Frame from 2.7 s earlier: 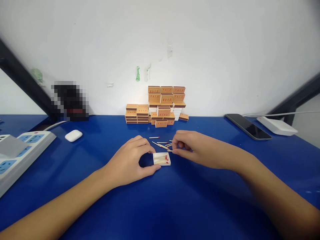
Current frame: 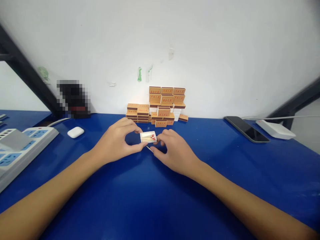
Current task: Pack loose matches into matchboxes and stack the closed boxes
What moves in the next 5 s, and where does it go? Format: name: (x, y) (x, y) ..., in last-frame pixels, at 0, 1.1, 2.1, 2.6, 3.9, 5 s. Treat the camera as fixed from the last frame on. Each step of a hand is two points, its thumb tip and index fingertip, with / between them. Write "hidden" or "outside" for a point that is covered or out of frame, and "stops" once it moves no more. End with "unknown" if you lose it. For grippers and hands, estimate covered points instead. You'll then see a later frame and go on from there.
white matchbox tray: (149, 137) (154, 149) (157, 152) (157, 151) (151, 142) (156, 149)
bunch of red-tipped matches: (153, 149) (158, 134) (169, 141) (171, 142) (162, 147) (159, 147)
left hand: (145, 141)/(143, 134) (151, 153)/(150, 146) (154, 157)/(152, 150) (155, 157)/(154, 149) (149, 146)/(146, 139) (154, 154)/(151, 147)
right hand: (153, 146)/(158, 148) (158, 134)/(159, 137) (167, 143)/(169, 146) (170, 137)/(172, 141) (167, 147)/(168, 150) (165, 142)/(164, 146)

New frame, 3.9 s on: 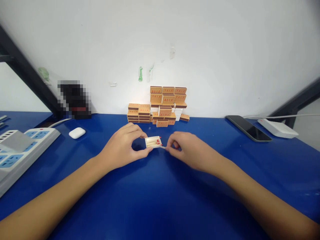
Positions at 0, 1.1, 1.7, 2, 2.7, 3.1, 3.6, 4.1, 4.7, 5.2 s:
white matchbox tray: (154, 142) (158, 150) (158, 151) (159, 153) (159, 156) (159, 156) (160, 157) (162, 157) (161, 156) (158, 151)
bunch of red-tipped matches: (165, 147) (161, 148) (160, 150) (159, 152) (159, 155) (158, 156) (159, 157) (162, 157) (161, 156) (158, 151)
left hand: (151, 147)/(148, 140) (156, 155)/(154, 147) (157, 155)/(154, 148) (156, 159)/(154, 151) (157, 162)/(155, 155) (158, 163)/(156, 155) (158, 163)/(157, 157) (157, 163)/(157, 154) (157, 162)/(156, 153) (156, 157)/(153, 149)
right hand: (169, 147)/(171, 151) (167, 142)/(166, 147) (167, 146)/(168, 149) (167, 154)/(167, 156) (157, 156)/(157, 159) (160, 157)/(164, 161) (160, 157)/(161, 158) (167, 151)/(166, 154) (167, 146)/(167, 149) (185, 121)/(186, 116)

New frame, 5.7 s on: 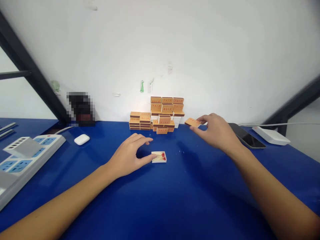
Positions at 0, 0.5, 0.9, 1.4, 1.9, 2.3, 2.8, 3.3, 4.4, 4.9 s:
white matchbox tray: (159, 157) (158, 158) (164, 145) (165, 142) (165, 141) (164, 138) (164, 135) (164, 133) (164, 136) hidden
orange matchbox sleeve: (193, 123) (156, 147) (150, 139) (151, 141) (150, 139) (150, 138) (150, 135) (150, 134) (153, 136) (155, 138)
bunch of red-tipped matches: (159, 157) (158, 158) (164, 145) (165, 142) (165, 141) (164, 138) (164, 135) (164, 133) (164, 136) hidden
left hand: (155, 155)/(154, 141) (153, 153)/(153, 145) (148, 145)/(146, 139) (147, 145)/(148, 135) (145, 142)/(147, 133) (147, 141)/(148, 133) (146, 138)/(146, 129) (146, 134)/(145, 128) (149, 138)/(149, 131) (152, 139)/(151, 131)
right hand: (191, 126)/(195, 123) (163, 161)/(161, 146) (169, 150)/(168, 145) (170, 146)/(166, 139) (170, 146)/(166, 137) (167, 142)/(165, 134) (167, 139)/(166, 132) (166, 138)/(167, 130) (165, 141)/(164, 132) (154, 152)/(158, 126)

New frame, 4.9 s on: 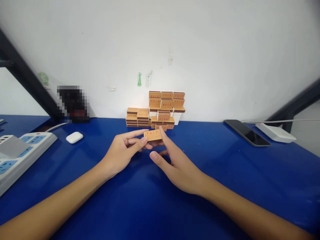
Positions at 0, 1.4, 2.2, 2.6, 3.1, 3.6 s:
orange matchbox sleeve: (153, 136) (134, 124) (134, 110) (132, 110) stops
left hand: (150, 137)/(149, 128) (139, 127)/(124, 119) (139, 111)/(128, 109) (136, 108)/(126, 108) (140, 141)/(134, 144) (139, 142)/(133, 144)
right hand: (152, 152)/(156, 123) (166, 143)/(161, 143) (170, 139)/(166, 141) (172, 138)/(169, 141) (172, 139)/(179, 145) (172, 140)/(176, 144)

